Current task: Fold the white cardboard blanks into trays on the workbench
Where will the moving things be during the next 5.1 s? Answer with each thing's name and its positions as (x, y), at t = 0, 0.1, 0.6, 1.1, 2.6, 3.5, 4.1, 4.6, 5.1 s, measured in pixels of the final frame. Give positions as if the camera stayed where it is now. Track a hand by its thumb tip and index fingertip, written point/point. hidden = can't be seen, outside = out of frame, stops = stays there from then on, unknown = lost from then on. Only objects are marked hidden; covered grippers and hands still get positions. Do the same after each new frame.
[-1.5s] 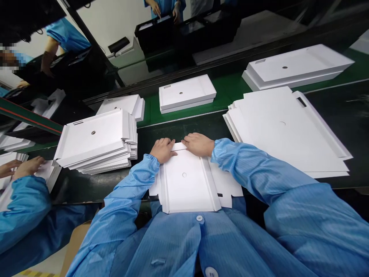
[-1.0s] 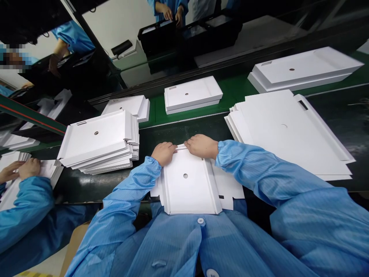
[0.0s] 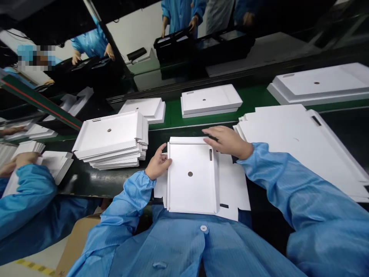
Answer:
white cardboard tray: (191, 175) (179, 171) (103, 125) (110, 130) stops
white die-cut cardboard blank: (228, 185) (228, 185) (228, 185) (204, 178) (198, 161) (201, 170) stops
left hand: (172, 159)/(165, 143) (158, 156)/(149, 139) (85, 142)/(80, 140) (99, 160)/(87, 158) (174, 155)/(176, 158) (193, 166)/(194, 162) (189, 158)/(194, 156) (189, 157)/(193, 156) (197, 162)/(197, 164)
right hand: (206, 139)/(201, 131) (213, 132)/(207, 125) (209, 147)/(207, 147) (208, 155)/(205, 150) (211, 154)/(210, 155) (207, 163)/(206, 163) (206, 157)/(204, 158) (207, 156)/(204, 157) (205, 161)/(204, 164)

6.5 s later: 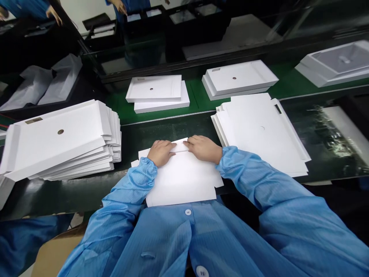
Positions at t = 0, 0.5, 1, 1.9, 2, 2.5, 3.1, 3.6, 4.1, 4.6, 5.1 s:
left hand: (174, 153)/(176, 146) (175, 152)/(176, 149) (175, 153)/(177, 151) (176, 155)/(178, 151) (175, 154)/(178, 151) (163, 158)/(168, 153) (165, 157)/(167, 155) (167, 157)/(165, 160) (164, 159)/(164, 157) (162, 158)/(163, 158) (161, 157)/(164, 156)
right hand: (190, 149)/(185, 143) (191, 151)/(187, 147) (199, 150)/(198, 149) (200, 151)/(199, 150) (201, 150)/(200, 150) (204, 153)/(206, 154) (170, 160)/(168, 153) (170, 159)/(172, 159) (170, 158)/(171, 158) (169, 158)/(170, 157) (169, 157)/(168, 157)

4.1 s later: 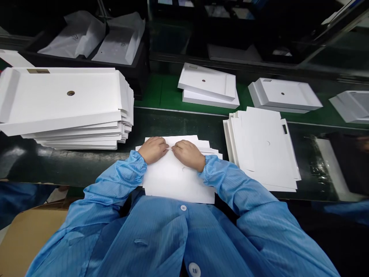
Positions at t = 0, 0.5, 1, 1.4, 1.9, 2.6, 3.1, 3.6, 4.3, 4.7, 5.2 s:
white die-cut cardboard blank: (178, 173) (178, 172) (178, 172) (177, 170) (181, 167) (180, 166) (177, 164) (185, 151) (175, 161) (171, 162) (172, 167)
left hand: (168, 150)/(168, 147) (166, 148)/(166, 148) (165, 147)/(167, 146) (163, 145)/(166, 145) (161, 144)/(165, 144) (159, 142)/(163, 144) (159, 138)/(159, 136) (151, 145)/(147, 138) (162, 128)/(162, 121) (154, 133)/(159, 129) (167, 147)/(165, 140)
right hand: (174, 150)/(174, 150) (173, 149)/(172, 148) (172, 148)/(171, 148) (172, 146)/(170, 147) (207, 152)/(207, 148) (208, 149)/(209, 153) (198, 148)/(196, 145) (217, 145)/(215, 146) (195, 140)/(196, 134) (187, 134)/(184, 130) (177, 146)/(180, 143)

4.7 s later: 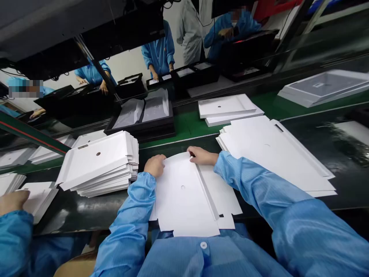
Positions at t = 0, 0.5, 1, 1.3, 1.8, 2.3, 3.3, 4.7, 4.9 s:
white die-cut cardboard blank: (184, 190) (186, 195) (187, 196) (187, 195) (186, 194) (186, 193) (186, 191) (183, 183) (178, 186)
left hand: (163, 165)/(166, 161) (177, 176)/(175, 170) (174, 175)/(178, 170) (176, 170)/(178, 170) (174, 164)/(176, 163) (176, 166)/(175, 160) (170, 164)/(171, 160) (165, 170)/(166, 164) (166, 168)/(168, 163)
right hand: (192, 160)/(188, 156) (186, 173)/(188, 169) (186, 172)/(185, 169) (185, 169)/(185, 169) (183, 160)/(181, 160) (184, 165)/(183, 160) (186, 158)/(185, 158) (212, 171)/(222, 175) (204, 176)/(218, 180)

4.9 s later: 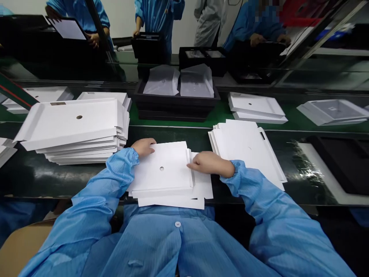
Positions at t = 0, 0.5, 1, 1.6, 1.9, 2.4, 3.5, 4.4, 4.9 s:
white die-cut cardboard blank: (161, 168) (165, 171) (163, 181) (165, 183) (165, 183) (163, 181) (163, 183) (162, 182) (168, 182)
left hand: (153, 150)/(155, 146) (153, 154)/(156, 151) (155, 170)/(155, 169) (162, 169)/(164, 167) (161, 165)/(162, 167) (162, 163)/(166, 156) (161, 163)/(162, 158) (158, 162)/(160, 158) (151, 163)/(153, 156)
right hand: (189, 163)/(200, 169) (186, 157)/(187, 156) (186, 164)/(186, 167) (176, 170)/(175, 166) (177, 165)/(176, 167) (175, 165)/(173, 158) (183, 163)/(182, 161) (187, 164)/(186, 164) (182, 164)/(184, 161)

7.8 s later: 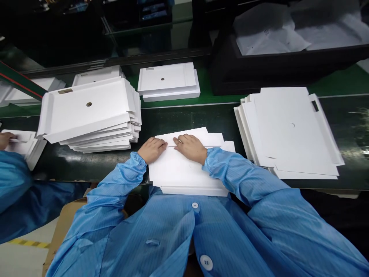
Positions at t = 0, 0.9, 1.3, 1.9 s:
right hand: (175, 148)/(175, 139) (179, 148)/(179, 144) (180, 145)/(180, 145) (181, 145)/(182, 146)

